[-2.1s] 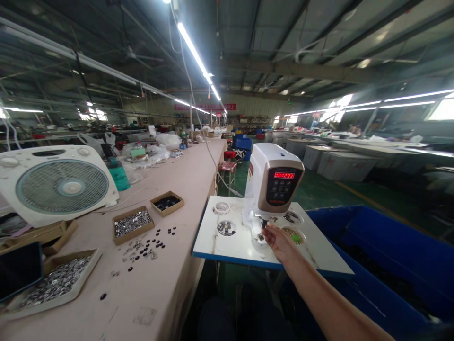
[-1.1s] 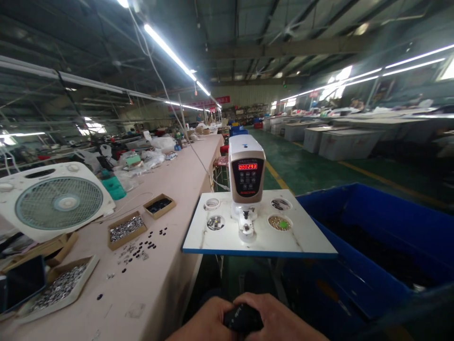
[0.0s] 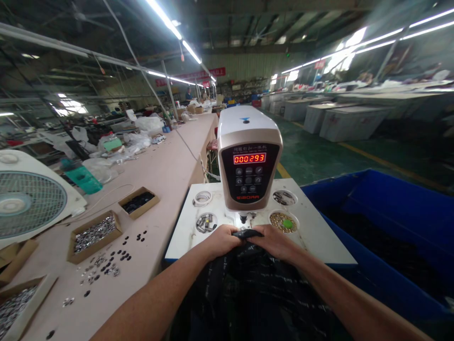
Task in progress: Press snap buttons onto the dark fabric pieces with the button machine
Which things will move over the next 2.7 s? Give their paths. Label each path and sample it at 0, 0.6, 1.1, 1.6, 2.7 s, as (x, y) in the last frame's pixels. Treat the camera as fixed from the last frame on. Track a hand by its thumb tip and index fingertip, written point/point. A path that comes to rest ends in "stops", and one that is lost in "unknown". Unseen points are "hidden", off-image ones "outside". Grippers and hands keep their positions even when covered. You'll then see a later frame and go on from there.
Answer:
dark printed fabric piece: (252, 289) (254, 281) (255, 278) (252, 281) (251, 277)
left hand: (243, 243)/(243, 244) (240, 232)/(238, 234) (242, 231)/(240, 231) (241, 229)/(236, 225) (238, 227)/(236, 226)
right hand: (247, 237)/(251, 245) (246, 227)/(248, 232) (246, 224)/(246, 226) stops

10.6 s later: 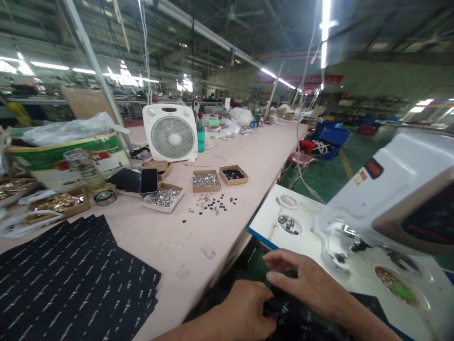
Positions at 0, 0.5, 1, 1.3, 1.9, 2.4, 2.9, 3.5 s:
dark printed fabric piece: (298, 320) (283, 306) (273, 296) outside outside outside outside outside
small silver snap button part: hidden hidden (232, 211) (281, 296) outside outside outside hidden
right hand: (270, 275)/(263, 264) (228, 208)/(226, 209) (235, 212)/(234, 215) (283, 301)/(283, 298) outside outside outside outside

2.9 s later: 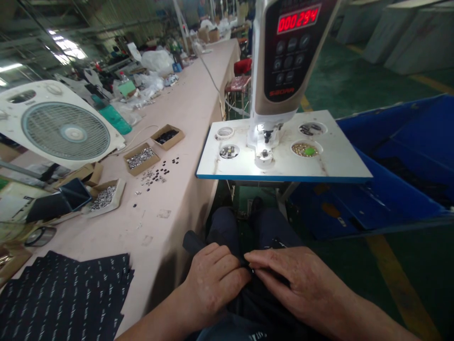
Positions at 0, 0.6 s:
dark printed fabric piece: (252, 305) (252, 290)
left hand: (243, 284)/(250, 279) (241, 278)/(241, 274)
right hand: (259, 268)/(242, 262) (262, 306)/(237, 242)

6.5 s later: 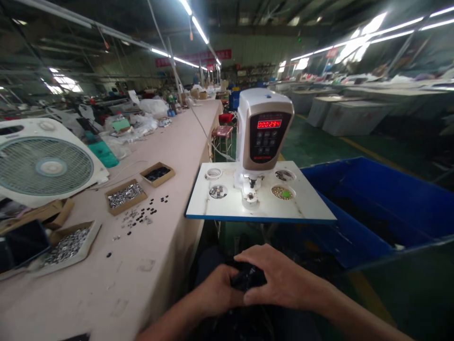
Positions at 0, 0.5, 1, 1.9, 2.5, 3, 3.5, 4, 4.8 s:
dark printed fabric piece: (248, 289) (250, 294) (261, 251) (258, 294) (258, 242) (257, 225) stops
left hand: (258, 306)/(240, 303) (251, 267)/(244, 265) (251, 231)/(253, 232) (264, 286)/(261, 279) (264, 219)/(263, 221) (256, 197)/(254, 198) (254, 194)/(251, 196) (254, 193)/(247, 195) (252, 195)/(245, 194)
right hand: (247, 286)/(236, 257) (254, 254)/(252, 257) (274, 232)/(265, 231) (260, 258)/(270, 271) (260, 212)/(263, 223) (255, 191)/(258, 198) (255, 189)/(258, 195) (254, 190)/(254, 192) (256, 190)/(255, 192)

